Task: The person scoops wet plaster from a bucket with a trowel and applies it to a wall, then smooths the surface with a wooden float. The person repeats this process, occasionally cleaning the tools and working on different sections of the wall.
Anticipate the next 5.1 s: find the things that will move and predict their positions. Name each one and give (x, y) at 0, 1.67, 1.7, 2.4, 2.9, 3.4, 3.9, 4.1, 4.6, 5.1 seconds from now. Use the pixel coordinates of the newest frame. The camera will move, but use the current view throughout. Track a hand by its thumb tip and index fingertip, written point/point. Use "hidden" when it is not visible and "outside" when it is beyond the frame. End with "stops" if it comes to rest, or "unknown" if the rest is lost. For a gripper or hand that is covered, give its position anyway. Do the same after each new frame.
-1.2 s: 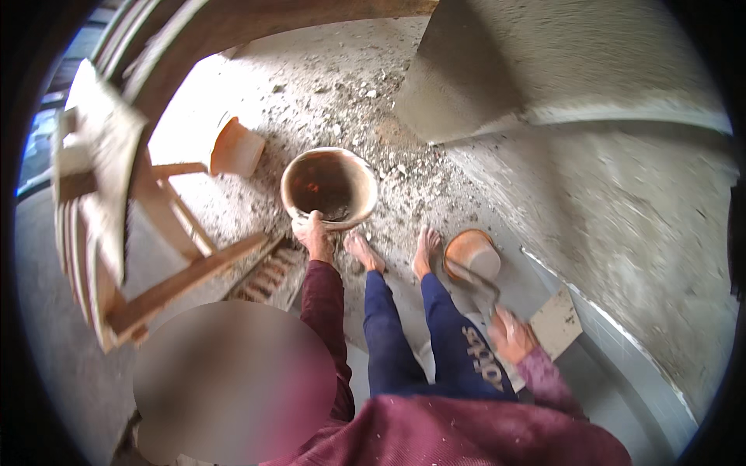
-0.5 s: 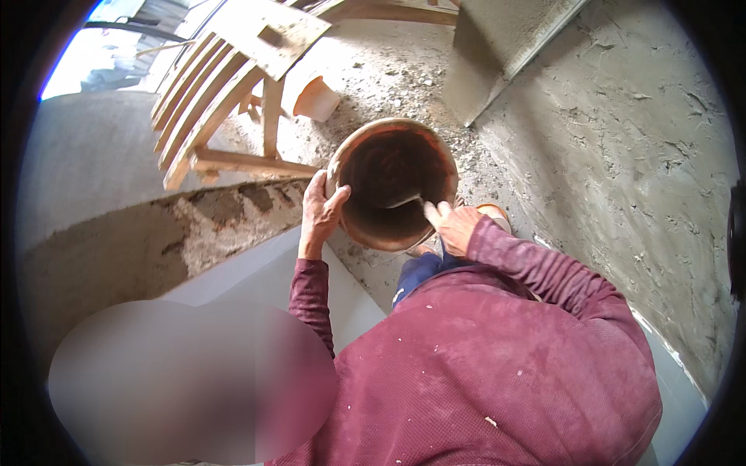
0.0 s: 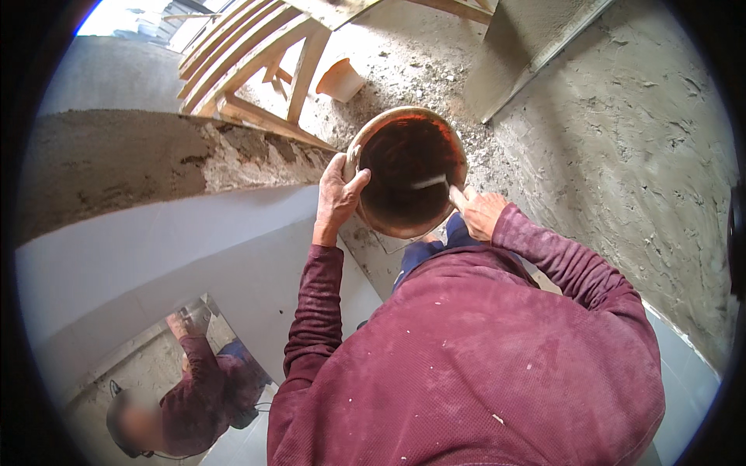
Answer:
mortar-stained orange bucket: (407, 172) (390, 208) (388, 209) (389, 225) (370, 275) (392, 250) (395, 130) (311, 61) (280, 46) (280, 46)
pointed metal trowel: (428, 181) (418, 202) (418, 200) (405, 204) (399, 152) (445, 169) (511, 238) (499, 218) (506, 227) (500, 233)
left hand: (368, 171)/(355, 172) (382, 192)/(368, 193) (382, 193)/(368, 196) (369, 216)/(364, 219) (351, 267)/(344, 272) (378, 247)/(374, 249) (388, 129)/(390, 128) (326, 66)/(333, 68) (415, 289)/(409, 278) (403, 279)/(399, 269)
right hand: (469, 212)/(452, 183) (446, 221)/(445, 219) (445, 216)/(445, 218) (453, 221)/(440, 225) (394, 199)/(396, 191) (447, 207)/(450, 197) (507, 262)/(508, 262) (498, 244)/(499, 247) (497, 262)/(506, 259) (483, 254)/(485, 254)

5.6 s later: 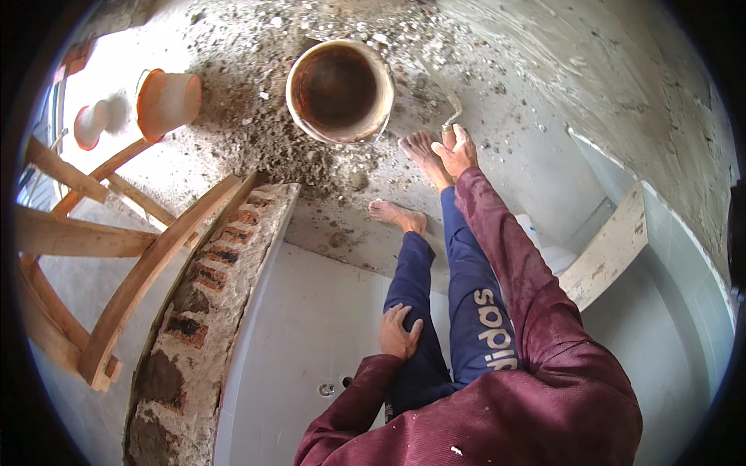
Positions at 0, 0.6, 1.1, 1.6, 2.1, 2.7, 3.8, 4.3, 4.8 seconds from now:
mortar-stained orange bucket: (339, 92) (309, 66) (333, 78) (104, 79) stops
pointed metal trowel: (442, 89) (360, 3) outside (196, 59) (528, 239) (437, 113) (481, 84) (481, 110) (502, 187)
left hand: (420, 322)/(407, 308) (435, 317)/(422, 306) (442, 309)/(429, 299) (441, 311)/(430, 302) (412, 324)/(405, 311) (407, 330)/(405, 316) (413, 328)/(407, 315) (410, 327)/(407, 315) (401, 330)/(400, 318)
right hand: (435, 143)/(454, 126) (305, 46)/(334, 48) (278, 58)/(284, 42) (223, 101)/(238, 112) (515, 255)/(514, 260) (435, 152)/(434, 152) (461, 98)/(463, 100) (457, 125)/(460, 128) (482, 207)/(485, 209)

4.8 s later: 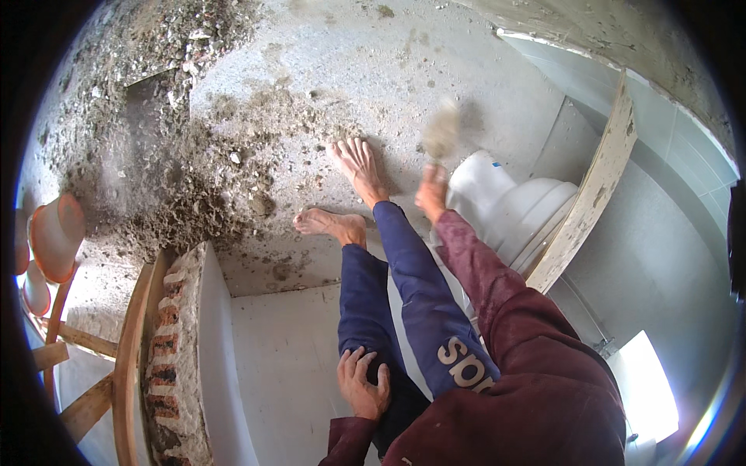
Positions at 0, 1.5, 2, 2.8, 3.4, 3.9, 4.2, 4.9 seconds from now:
pointed metal trowel: (442, 132) (181, 133) (254, 231) (239, 216) (228, 206) (263, 209) (184, 191) (162, 190)
left hand: (381, 368)/(373, 356) (399, 363)/(386, 354) (418, 341)/(402, 335) (459, 328)/(446, 322) (473, 315)/(459, 311) (475, 306)/(462, 302) (472, 305)/(459, 299) (466, 308)/(452, 304)
right hand: (425, 167)/(431, 167) (216, 171)/(224, 161) (298, 225)/(297, 212) (262, 211)/(266, 202) (234, 181)/(239, 162) (269, 178)/(266, 166) (186, 167)/(193, 145) (164, 171)/(173, 149)

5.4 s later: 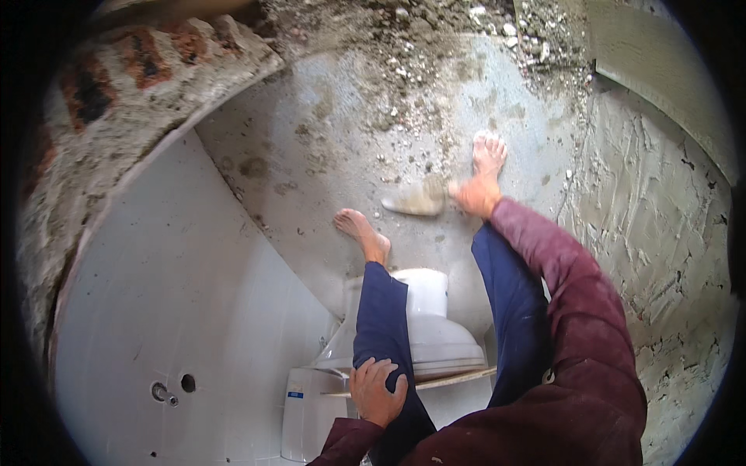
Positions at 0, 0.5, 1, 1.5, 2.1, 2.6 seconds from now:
pointed metal trowel: (417, 199) (381, 73) (355, 55) (577, 174) hidden hidden
left hand: (400, 378)/(394, 369) (409, 374)/(402, 364) (393, 375)/(386, 364) (395, 384)/(385, 360) (349, 399)/(336, 373) (272, 401)/(269, 378)
right hand: (455, 193)/(465, 186) (431, 96)/(441, 100) (392, 92)/(402, 93) (562, 243)/(567, 236) (710, 255)/(702, 277) unknown

